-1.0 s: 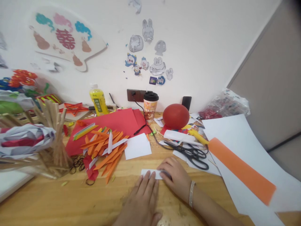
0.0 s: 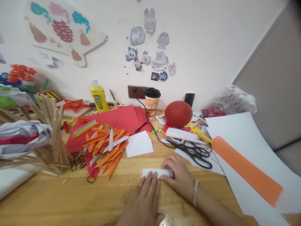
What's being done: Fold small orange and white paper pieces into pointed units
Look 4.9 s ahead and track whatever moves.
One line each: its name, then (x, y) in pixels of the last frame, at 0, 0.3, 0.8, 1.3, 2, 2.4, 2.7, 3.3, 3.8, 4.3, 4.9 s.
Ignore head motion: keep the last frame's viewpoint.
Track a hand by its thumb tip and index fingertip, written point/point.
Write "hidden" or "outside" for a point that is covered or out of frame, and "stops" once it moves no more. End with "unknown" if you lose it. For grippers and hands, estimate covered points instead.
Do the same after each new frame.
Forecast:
left hand: (159, 210)/(161, 183) (162, 211)/(161, 183) (143, 206)/(151, 183) (150, 179)/(154, 175) (155, 182)/(153, 186) (154, 186)/(153, 189) (154, 186)/(154, 192) (154, 196)/(155, 191) (152, 194)/(153, 194) (154, 188)/(154, 192) (156, 176)/(156, 182)
right hand: (161, 177)/(163, 171) (162, 176)/(164, 171) (170, 174)/(169, 168) (165, 180)/(165, 177) (165, 177)/(158, 185) (163, 184)/(163, 189) (162, 187)/(163, 190) (159, 185)/(164, 183) (161, 181)/(165, 183) (162, 175)/(164, 178) (165, 178)/(165, 181)

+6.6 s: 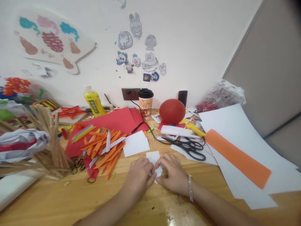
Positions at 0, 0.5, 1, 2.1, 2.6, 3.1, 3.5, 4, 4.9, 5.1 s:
small white folding paper: (155, 165) (155, 165) (155, 166) (154, 171) (155, 171) (155, 167) stops
left hand: (154, 173)/(153, 177) (152, 174)/(152, 172) (142, 176)/(150, 174) (151, 181)/(152, 184) (157, 177)/(155, 180) (153, 174)/(153, 177) (153, 172)/(151, 175) (153, 173)/(151, 176) (152, 173)/(153, 174) (158, 186)/(157, 180)
right hand: (160, 179)/(157, 170) (159, 180)/(157, 169) (169, 166)/(165, 158) (158, 182)/(160, 182) (158, 180)/(160, 181) (161, 174)/(161, 176) (159, 176)/(160, 174) (158, 177)/(159, 170) (158, 177)/(157, 167) (166, 163)/(159, 157)

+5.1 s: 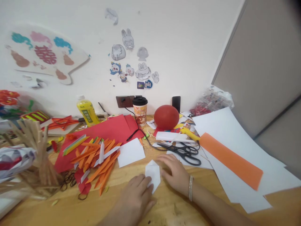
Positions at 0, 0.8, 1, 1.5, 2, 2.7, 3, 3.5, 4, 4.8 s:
small white folding paper: (153, 176) (150, 174) (150, 175) (150, 173) (151, 173) (145, 187) (146, 190) (151, 173) (150, 171) (152, 170)
left hand: (154, 197)/(154, 191) (140, 180)/(142, 185) (142, 181)/(141, 187) (141, 175)/(141, 181) (141, 176)/(143, 177) (141, 188)/(141, 175) (145, 194)/(145, 164) (141, 179)/(146, 175) (143, 174)/(143, 181) (142, 173)/(146, 172)
right hand: (162, 171)/(155, 165) (156, 176)/(158, 178) (156, 177)/(159, 181) (158, 174)/(159, 177) (156, 174)/(159, 175) (153, 210)/(146, 198) (154, 188)/(147, 183) (156, 175)/(157, 175) (158, 173)/(159, 174) (160, 168)/(157, 167)

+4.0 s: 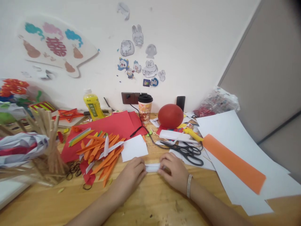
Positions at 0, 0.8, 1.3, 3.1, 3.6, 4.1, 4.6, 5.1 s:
small white folding paper: (152, 168) (154, 167) (153, 171) (154, 169) (149, 174) (110, 146) (107, 148) (107, 148)
left hand: (146, 169)/(146, 176) (145, 168)/(148, 168) (148, 173)/(145, 180) (134, 177)/(133, 185) (138, 177)/(143, 178) (107, 148)/(107, 144) (128, 160)/(133, 156) (121, 161)/(130, 158)
right hand: (160, 170)/(161, 171) (162, 165)/(159, 164) (157, 172)/(161, 175) (164, 166)/(164, 166) (158, 172)/(158, 175) (163, 165)/(158, 163) (162, 167)/(159, 170) (163, 166)/(160, 169)

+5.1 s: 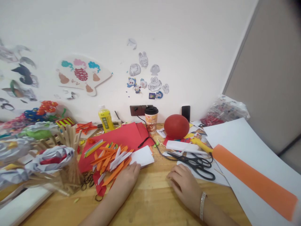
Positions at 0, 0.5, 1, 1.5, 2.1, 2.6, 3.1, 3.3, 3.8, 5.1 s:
small white folding paper: (142, 157) (142, 159) (158, 192) (159, 190) (161, 189) (161, 187) (158, 190) (157, 187) (160, 186) (160, 184)
left hand: (131, 172)/(139, 170) (135, 171)/(135, 177) (158, 207)/(164, 204) (164, 216)/(166, 202) (164, 218)/(168, 200) (151, 201)/(153, 190) (159, 196)/(162, 196) (159, 196)/(159, 202) (158, 210)/(161, 206) (160, 193)/(158, 197)
right hand: (171, 178)/(169, 182) (172, 178)/(169, 182) (166, 194)/(167, 199) (168, 188)/(165, 190) (169, 191)/(166, 184) (173, 190)/(170, 184) (169, 187)/(162, 195) (168, 191)/(161, 199) (164, 200)/(167, 204) (165, 194)/(168, 194)

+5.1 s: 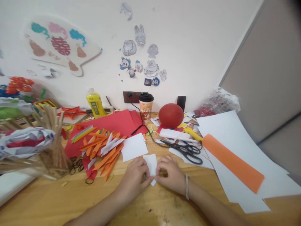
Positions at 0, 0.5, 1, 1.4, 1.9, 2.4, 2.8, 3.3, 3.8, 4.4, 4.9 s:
small white folding paper: (151, 168) (151, 167) (152, 168) (152, 169) (155, 188) (151, 172) (151, 171) (151, 168) stops
left hand: (151, 176)/(148, 180) (151, 176)/(148, 178) (151, 176)/(148, 177) (144, 167)/(148, 165) (144, 199)/(158, 201) (149, 184)/(151, 184) (152, 180)/(151, 185) (149, 172)/(149, 178) (150, 171)/(149, 175) (149, 172)/(148, 175) (148, 173)/(147, 177)
right hand: (156, 177)/(158, 177) (154, 185)/(155, 174) (155, 179)/(155, 170) (157, 184)/(156, 170) (163, 166)/(160, 158) (161, 179)/(156, 179) (155, 181)/(156, 182) (155, 174)/(157, 175) (154, 174)/(156, 173) stops

